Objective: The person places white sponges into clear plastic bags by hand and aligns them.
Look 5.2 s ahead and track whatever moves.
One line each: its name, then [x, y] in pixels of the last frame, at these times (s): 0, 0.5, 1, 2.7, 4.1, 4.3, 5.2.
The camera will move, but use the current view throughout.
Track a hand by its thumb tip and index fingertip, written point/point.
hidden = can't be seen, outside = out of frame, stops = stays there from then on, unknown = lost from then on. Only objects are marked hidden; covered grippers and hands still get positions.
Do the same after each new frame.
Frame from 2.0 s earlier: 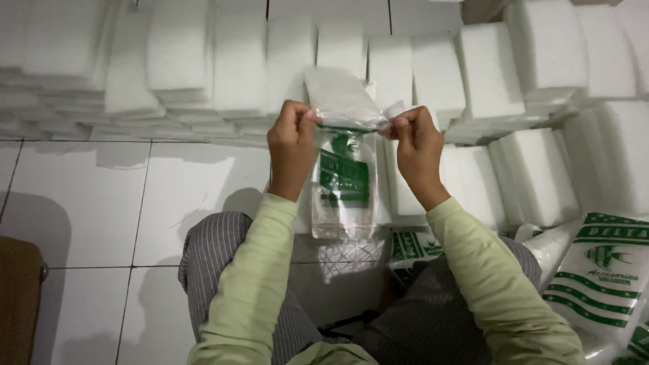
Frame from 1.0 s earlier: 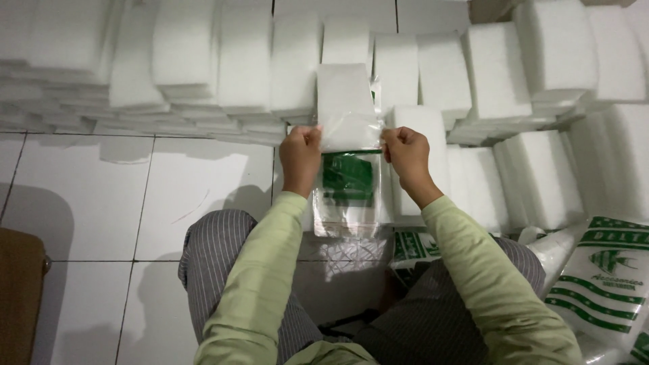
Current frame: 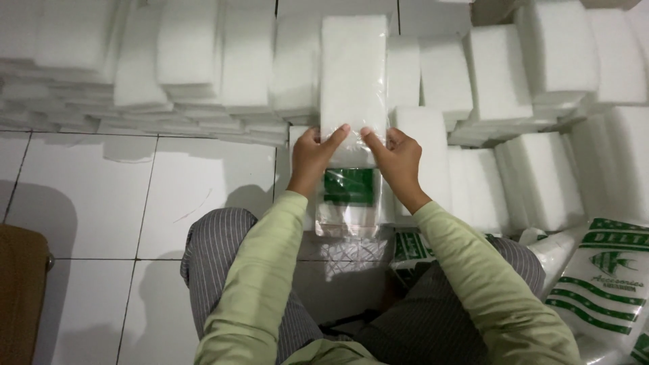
white sponge packed in clear bag: [354, 89] [358, 80] [346, 75] hidden hidden hidden hidden
clear plastic bag with green print: [349, 189] [349, 189] [349, 189] [351, 142] [386, 127] [388, 118] [412, 101]
left hand: [352, 127]/[327, 133] [314, 116]/[321, 115] [306, 106]/[314, 104] [336, 184]/[337, 193] [367, 215]/[344, 214] [384, 172]/[352, 166] [338, 190]/[342, 179]
right hand: [367, 130]/[379, 151] [394, 117]/[378, 128] [393, 119]/[380, 126] [634, 190]/[626, 178] [451, 94]/[446, 96] [432, 109]/[428, 108] [463, 83]/[458, 81]

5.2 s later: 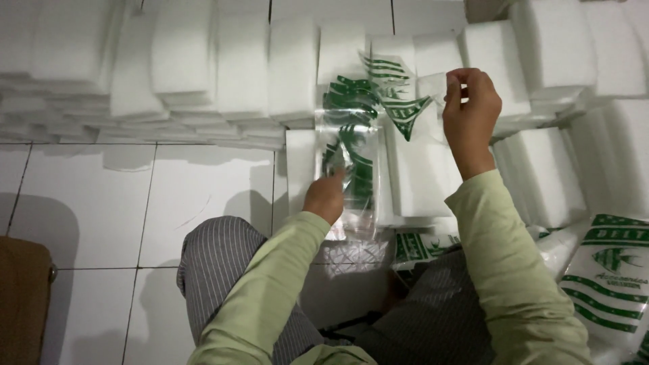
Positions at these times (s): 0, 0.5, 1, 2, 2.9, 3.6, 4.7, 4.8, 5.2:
clear plastic bag with green print: [402, 99] [378, 64] [354, 104] [352, 117] [346, 118] [340, 129] [318, 95] stops
pair of white sponges: [542, 177] [542, 177] [542, 177] [542, 177] [543, 173] [548, 95] [357, 143] [361, 142] [376, 178]
left hand: [335, 190]/[339, 179] [349, 181]/[342, 189] [363, 168]/[362, 141] [336, 154]/[350, 133] [322, 160]/[340, 135] [359, 193]/[353, 196] [356, 160]/[326, 100] [368, 157]/[337, 103] [360, 162]/[345, 142]
right hand: [455, 80]/[450, 78] [421, 102]/[422, 102] [371, 132]/[373, 130] [474, 125]/[475, 123] [532, 230]/[548, 202] [585, 162]/[599, 152] [389, 100]/[393, 90] [389, 101]/[391, 97] [365, 157]/[365, 128]

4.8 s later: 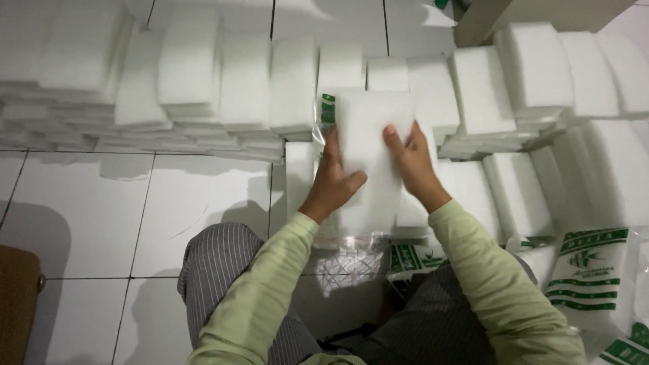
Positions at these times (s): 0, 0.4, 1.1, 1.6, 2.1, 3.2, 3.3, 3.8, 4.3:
clear plastic bag with green print: [327, 114] [327, 114] [327, 114] [344, 153] [349, 133] [356, 117] [358, 113] [347, 93] [330, 110]
pair of white sponges: [371, 160] [384, 192] [409, 174] [433, 162] [397, 195] [396, 183] [397, 186] [385, 193] [383, 190]
left hand: [368, 172]/[339, 122] [361, 178]/[346, 158] [335, 157]/[339, 149] [336, 210]/[332, 214] [334, 192]/[335, 192] [352, 150]/[329, 150] [358, 154]/[339, 150] [353, 150]/[347, 152] [354, 139]/[341, 143]
right hand: [388, 121]/[389, 117] [365, 172]/[365, 145] [357, 166]/[345, 141] [393, 147]/[386, 120] [367, 184]/[355, 158] [369, 161]/[368, 136] [369, 162]/[374, 138] [364, 155]/[401, 115] [342, 179]/[370, 120]

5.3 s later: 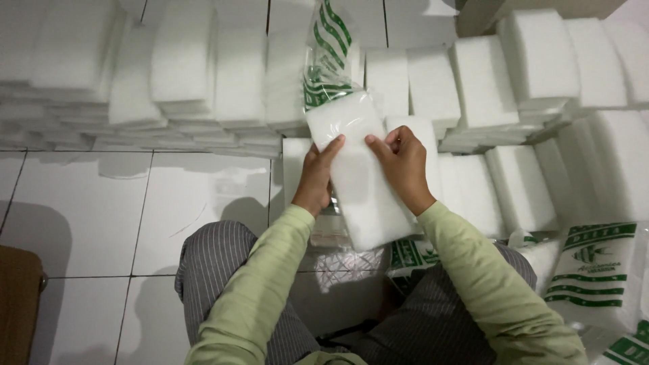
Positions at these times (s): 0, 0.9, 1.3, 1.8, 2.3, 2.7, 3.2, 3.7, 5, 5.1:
clear plastic bag with green print: [333, 76] [332, 73] [318, 66] [324, 76] [303, 73] [325, 85] [310, 89] [341, 88] stops
pair of white sponges: [361, 170] [351, 150] [344, 148] [346, 134] [330, 123] [337, 111] [326, 116] [344, 93] [339, 87] [338, 86]
left hand: [344, 132]/[337, 132] [347, 130]/[342, 131] [329, 121]/[323, 124] [349, 133]/[340, 132] [327, 116]/[320, 118] [362, 138]/[355, 136] [325, 116]/[314, 117] [367, 146]/[363, 141] [344, 126]/[311, 116] [335, 124]/[305, 116]
right hand: [370, 138]/[389, 146] [368, 145]/[373, 150] [355, 154]/[360, 153] [365, 146]/[368, 142] [356, 164]/[362, 155] [370, 175]/[375, 156] [350, 169]/[353, 167] [367, 153]/[367, 154] [334, 159]/[334, 174] [325, 173]/[326, 177]

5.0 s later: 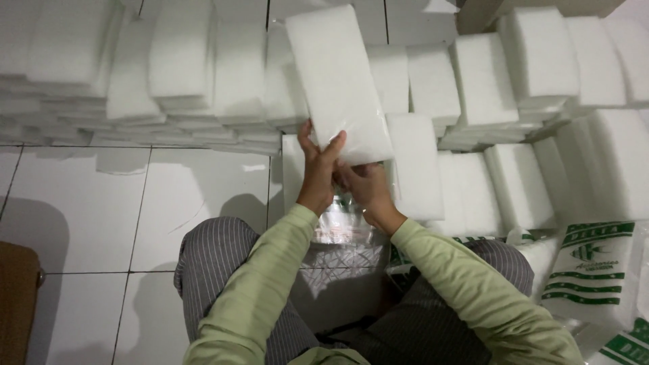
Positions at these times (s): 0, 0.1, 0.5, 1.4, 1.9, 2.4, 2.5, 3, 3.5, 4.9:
clear plastic bag with green print: [338, 89] [337, 89] [343, 81] [337, 78] [331, 79] [318, 77] [318, 78] [297, 70] [306, 74] [363, 158]
pair of white sponges: [339, 85] [337, 85] [343, 71] [335, 66] [329, 66] [317, 67] [316, 68] [292, 60] [302, 63] [363, 166]
left hand: [343, 125]/[310, 115] [335, 123]/[304, 115] [323, 124]/[309, 107] [310, 119]/[298, 99] [307, 117]/[294, 100] [290, 111]/[289, 100] [292, 112]/[291, 101] [285, 108]/[262, 95] [298, 117]/[266, 87] [355, 129]/[332, 110]
right hand: [333, 158]/[333, 173] [324, 172]/[325, 176] [322, 180]/[317, 168] [318, 188]/[319, 182] [317, 190]/[322, 191] [349, 199]/[351, 208] [418, 164]/[417, 175] [381, 193]/[373, 189] [353, 212]/[348, 211] [390, 114]/[389, 128]

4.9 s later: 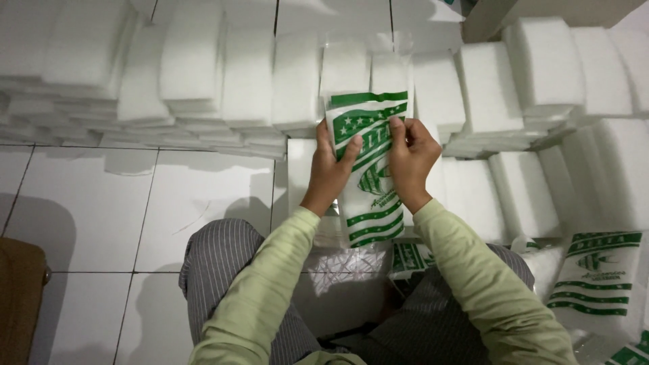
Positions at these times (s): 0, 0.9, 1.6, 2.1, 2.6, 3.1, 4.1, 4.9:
clear plastic bag with green print: [369, 162] [370, 151] [357, 159] [353, 160] [355, 155] [350, 105] [348, 132] [349, 134]
pair of white sponges: [369, 170] [370, 157] [357, 165] [353, 166] [355, 162] [349, 97] [346, 120] [348, 122]
left hand: [361, 134]/[339, 115] [339, 121]/[334, 115] [322, 116]/[329, 108] [319, 116]/[328, 116] [319, 107]/[322, 113] [320, 117]/[322, 124] [314, 142]/[315, 142] [316, 141]/[317, 142]
right hand: [396, 120]/[395, 133] [382, 117]/[390, 104] [415, 120]/[396, 108] [409, 126]/[396, 124] [420, 103]/[413, 109] [423, 120]/[414, 126] [391, 146]/[387, 151] [388, 146]/[386, 153]

